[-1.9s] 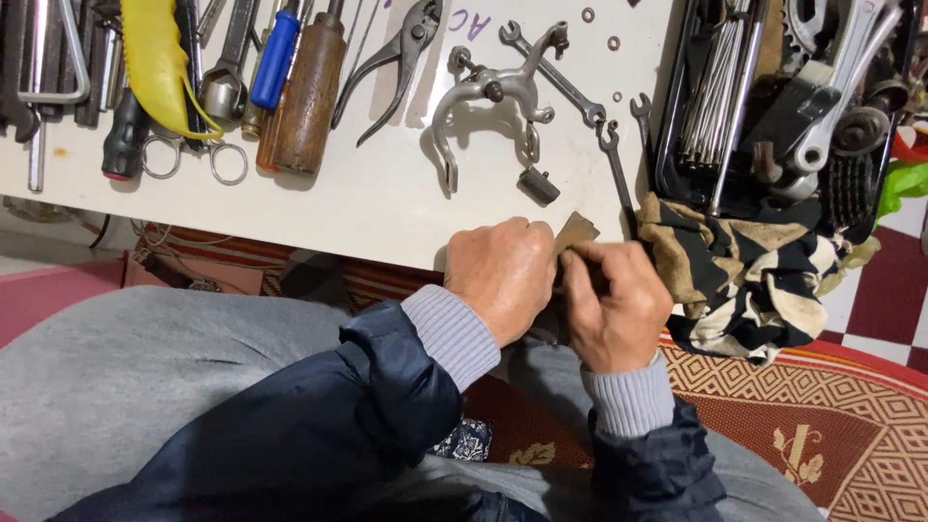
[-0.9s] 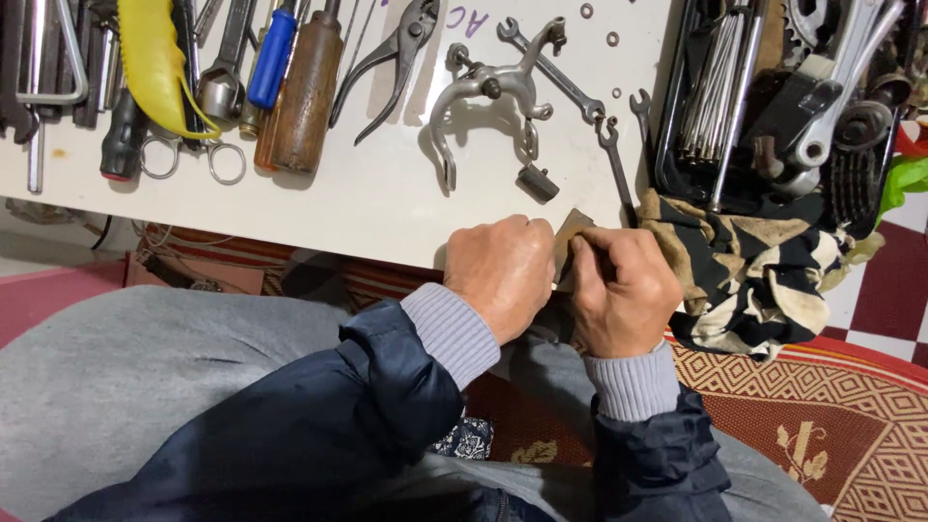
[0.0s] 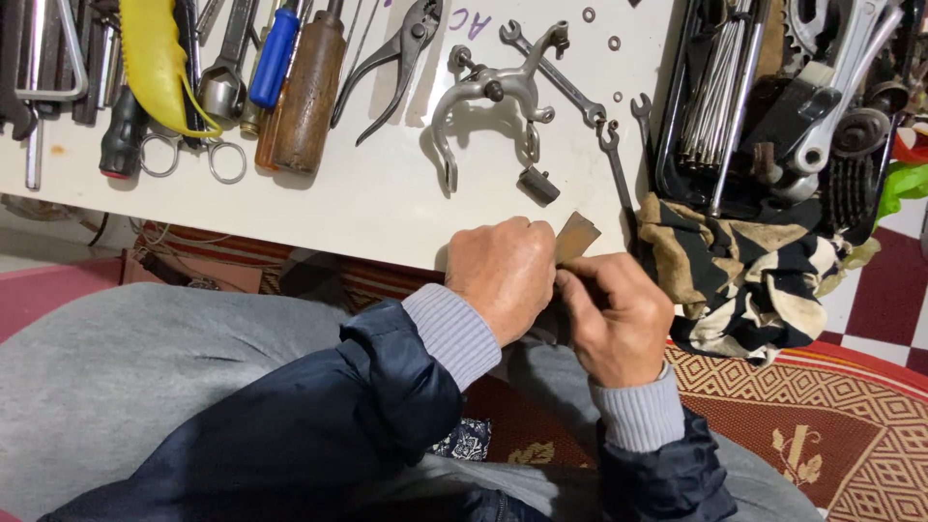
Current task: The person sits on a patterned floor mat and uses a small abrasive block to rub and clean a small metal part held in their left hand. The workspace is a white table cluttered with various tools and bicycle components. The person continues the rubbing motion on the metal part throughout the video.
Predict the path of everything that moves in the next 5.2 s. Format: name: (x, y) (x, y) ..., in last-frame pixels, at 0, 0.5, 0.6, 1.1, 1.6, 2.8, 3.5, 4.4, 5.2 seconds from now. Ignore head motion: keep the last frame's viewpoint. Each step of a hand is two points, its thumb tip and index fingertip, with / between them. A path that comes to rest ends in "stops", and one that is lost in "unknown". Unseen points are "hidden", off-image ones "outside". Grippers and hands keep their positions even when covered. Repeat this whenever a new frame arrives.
right hand: (560, 270)/(562, 265) (574, 253)/(577, 250) (558, 277)/(560, 274) (570, 264)/(574, 258) (563, 270)/(563, 267) (571, 265)/(573, 261) (566, 272)/(565, 272) (577, 258)/(586, 241) (566, 264)/(576, 256)

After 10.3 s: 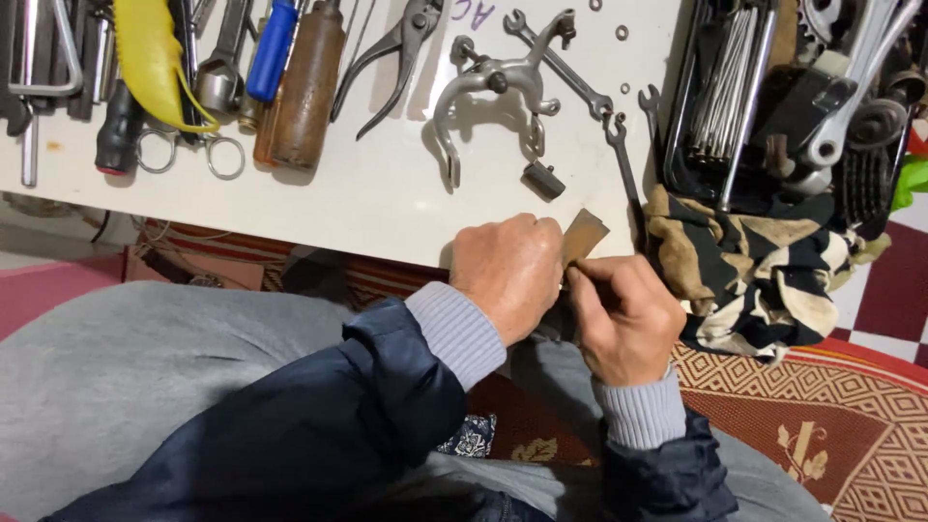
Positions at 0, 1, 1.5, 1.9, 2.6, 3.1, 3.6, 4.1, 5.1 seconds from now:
small round metal part: hidden hidden hidden hidden hidden hidden (624, 252) (605, 249) (573, 252)
right hand: (572, 268)/(575, 265) (576, 272)/(578, 269) (593, 254)/(595, 250) (576, 268)/(576, 266) (576, 257)/(577, 253) (589, 239)/(592, 233) (632, 260)/(617, 251) (613, 253)/(617, 245) (571, 255)/(580, 249)

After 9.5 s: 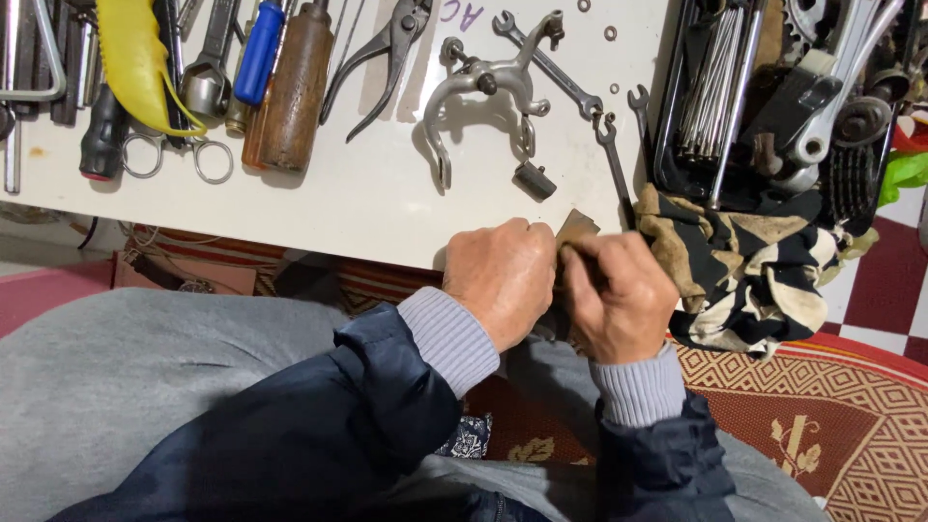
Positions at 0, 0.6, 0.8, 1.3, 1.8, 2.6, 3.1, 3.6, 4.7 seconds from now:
small round metal part: hidden hidden hidden hidden hidden (610, 253) (589, 251) (569, 248) hidden
right hand: (568, 247)/(569, 242) (561, 257)/(564, 253) (574, 238)/(573, 234) (556, 259)/(558, 253) (573, 237)/(571, 233) (620, 262)/(602, 256) (579, 243)/(585, 235) (570, 249)/(578, 241) (570, 250)/(573, 247)

